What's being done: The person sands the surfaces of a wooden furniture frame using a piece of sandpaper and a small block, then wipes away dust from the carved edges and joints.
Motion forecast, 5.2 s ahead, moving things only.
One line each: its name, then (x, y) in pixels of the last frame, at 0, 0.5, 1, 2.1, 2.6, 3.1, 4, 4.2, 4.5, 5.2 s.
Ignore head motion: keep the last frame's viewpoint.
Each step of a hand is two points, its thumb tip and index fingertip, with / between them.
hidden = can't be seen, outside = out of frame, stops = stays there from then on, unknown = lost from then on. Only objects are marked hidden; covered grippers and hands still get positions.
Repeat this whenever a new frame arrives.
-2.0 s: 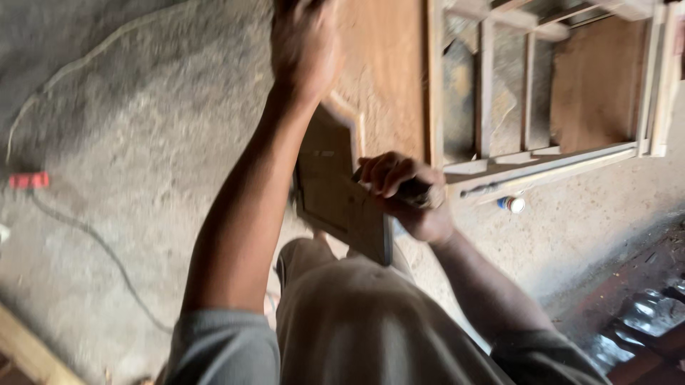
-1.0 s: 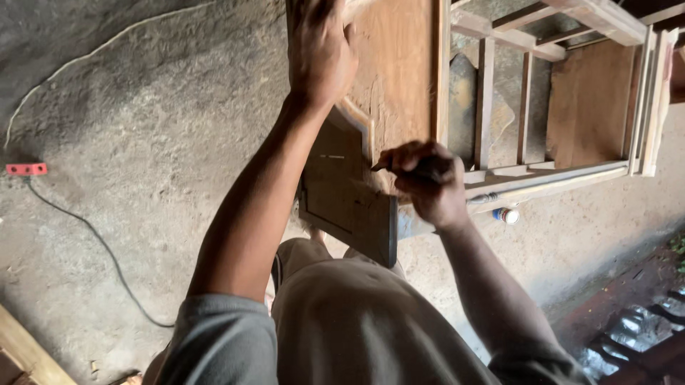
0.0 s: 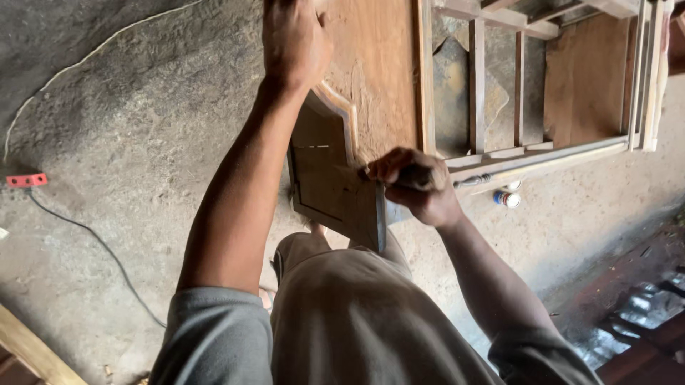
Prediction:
chisel with dark wooden handle: (407, 176) (489, 188) (477, 216) (321, 31) outside outside outside outside outside outside
left hand: (318, 23)/(313, 2) (354, 184)/(335, 72) (285, 53)/outside outside outside outside outside outside outside outside
right hand: (390, 199)/(400, 185) (460, 204)/(473, 188) (444, 208)/(456, 192) (276, 20)/(299, 13) outside outside outside outside outside outside

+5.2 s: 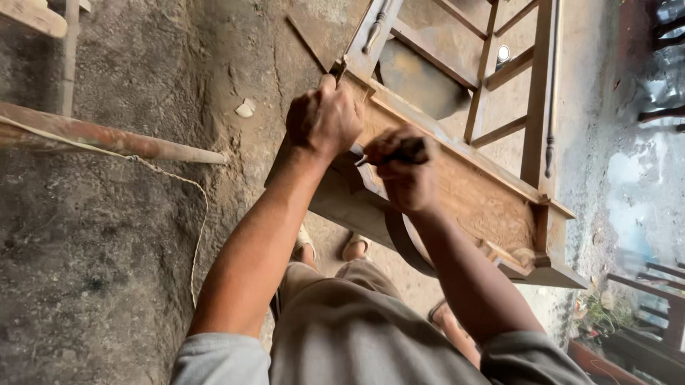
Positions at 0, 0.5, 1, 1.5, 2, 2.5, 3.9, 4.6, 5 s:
chisel with dark wooden handle: (404, 153) (437, 180) (454, 190) (424, 157) (427, 161) (457, 171) (453, 179) (465, 211) (475, 233)
small folded piece of sandpaper: (338, 68) (343, 51) (338, 47) (323, 47) (334, 44) (327, 39) (332, 38) (388, 55) (413, 62)
left hand: (360, 91)/(346, 104) (359, 81)/(344, 93) (353, 81)/(338, 86) (343, 69)/(331, 87) (351, 68)/(339, 86) (345, 67)/(331, 86) (354, 55)/(337, 73) (373, 75)/(361, 88) (419, 93)/(410, 96)
right hand: (390, 175)/(399, 152) (415, 196)/(421, 177) (429, 203)/(439, 191) (404, 183)/(406, 167) (410, 186)/(411, 168) (433, 193)/(436, 175) (428, 199)/(444, 179) (450, 228)/(460, 218) (470, 255)/(472, 253)

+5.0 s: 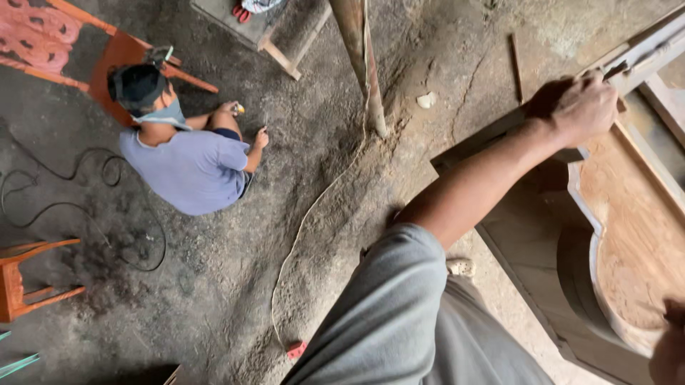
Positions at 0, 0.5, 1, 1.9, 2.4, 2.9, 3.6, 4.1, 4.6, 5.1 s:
chisel with dark wooden handle: (669, 256) (681, 301) (664, 247) (538, 219) (536, 240) (532, 211) (540, 180) (530, 222) (578, 175) (529, 172)
left hand: (615, 103)/(601, 106) (592, 248)/(642, 174) (521, 227)/(526, 150) (455, 110)/(486, 53) (458, 103)/(490, 49) (465, 102)/(496, 46) (460, 94)/(497, 41) (466, 93)/(495, 38) (467, 51)/(455, 12) (456, 56)/(455, 26)
right hand: (656, 311)/(660, 309) (646, 291)/(654, 279) (611, 240)/(627, 225) (522, 245)/(504, 233) (534, 257)/(511, 221) (514, 222)/(502, 205) (529, 229)/(502, 204) (516, 239)/(503, 213) (530, 195)/(531, 177) (508, 202)/(502, 179)

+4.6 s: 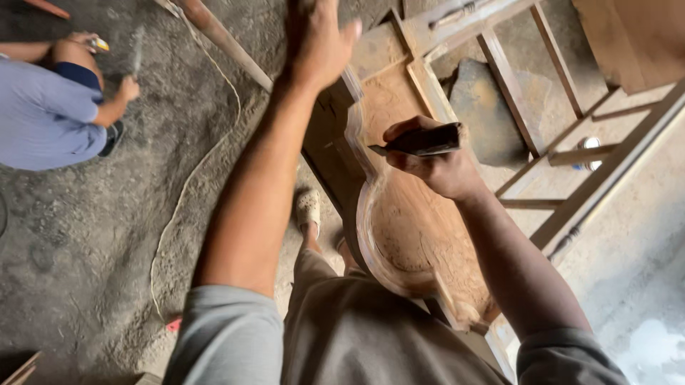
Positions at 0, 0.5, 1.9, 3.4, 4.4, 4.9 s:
chisel with dark wooden handle: (423, 141) (385, 134) (435, 170) (418, 100) (417, 107) (426, 94)
left hand: (351, 19)/outside (342, 23)/outside (312, 35)/outside (374, 51)/(375, 24) (373, 59)/(374, 21) (373, 59)/(378, 23)
right hand: (386, 158)/(389, 142) (367, 162)/(362, 139) (416, 192)/(408, 176) (401, 113)/(410, 94) (397, 117)/(402, 105) (404, 106)/(415, 94)

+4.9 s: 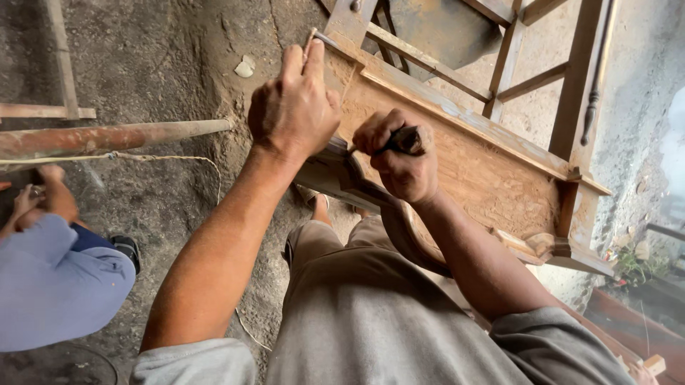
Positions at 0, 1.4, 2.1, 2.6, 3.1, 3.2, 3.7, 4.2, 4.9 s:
chisel with dark wooden handle: (401, 141) (389, 146) (403, 140) (414, 155) (400, 147) (398, 147) (392, 131) (391, 130) (412, 133)
small folded piece of sandpaper: (309, 41) (306, 34) (316, 31) (301, 27) (287, 35) (282, 40) (284, 38) (284, 43) (287, 33)
left hand: (316, 87)/(307, 39) (307, 75)/(305, 32) (321, 83)/(313, 34) (307, 69)/(304, 22) (294, 75)/(290, 33) (291, 74)/(287, 33) stops
right hand: (379, 161)/(388, 146) (365, 161)/(371, 149) (378, 158)/(386, 145) (388, 176)/(396, 164) (386, 176)/(388, 161) (385, 174)/(387, 158) (381, 150)/(382, 133) (380, 146)/(382, 133) (400, 152)/(399, 140)

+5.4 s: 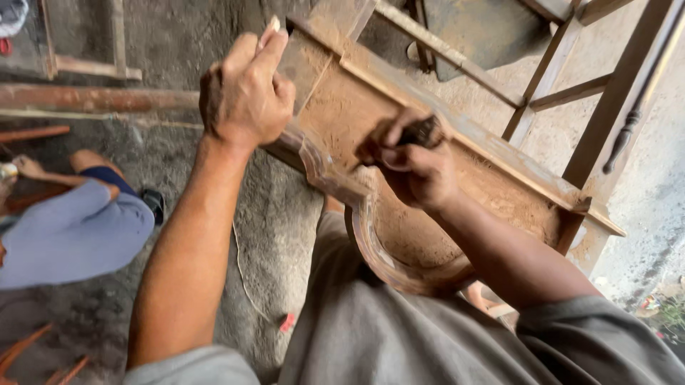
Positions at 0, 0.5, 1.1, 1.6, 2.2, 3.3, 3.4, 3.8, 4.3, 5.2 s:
chisel with dark wooden handle: (411, 137) (380, 168) (361, 191) (356, 178) (378, 179) (394, 184) (382, 183) (406, 165) (421, 160) (420, 186)
small folded piece of sandpaper: (269, 31) (270, 37) (263, 47) (266, 40) (269, 35) (264, 24) (251, 23) (254, 33) (289, 70) (230, 157)
left hand: (269, 75)/(274, 35) (271, 76)/(275, 36) (270, 73)/(274, 31) (275, 72)/(275, 35) (271, 73)/(271, 35) (261, 61)/(265, 23) (256, 58)/(263, 20) (254, 74)/(258, 30) (285, 149)/(292, 70) (226, 166)/(238, 146)
right hand: (385, 166)/(387, 157) (356, 198)/(358, 182) (345, 215)/(346, 203) (329, 202)/(335, 189) (367, 208)/(361, 193) (363, 210)/(367, 194) (361, 210)/(365, 195) (394, 190)/(393, 164) (407, 178)/(415, 154) (348, 182)/(362, 152)

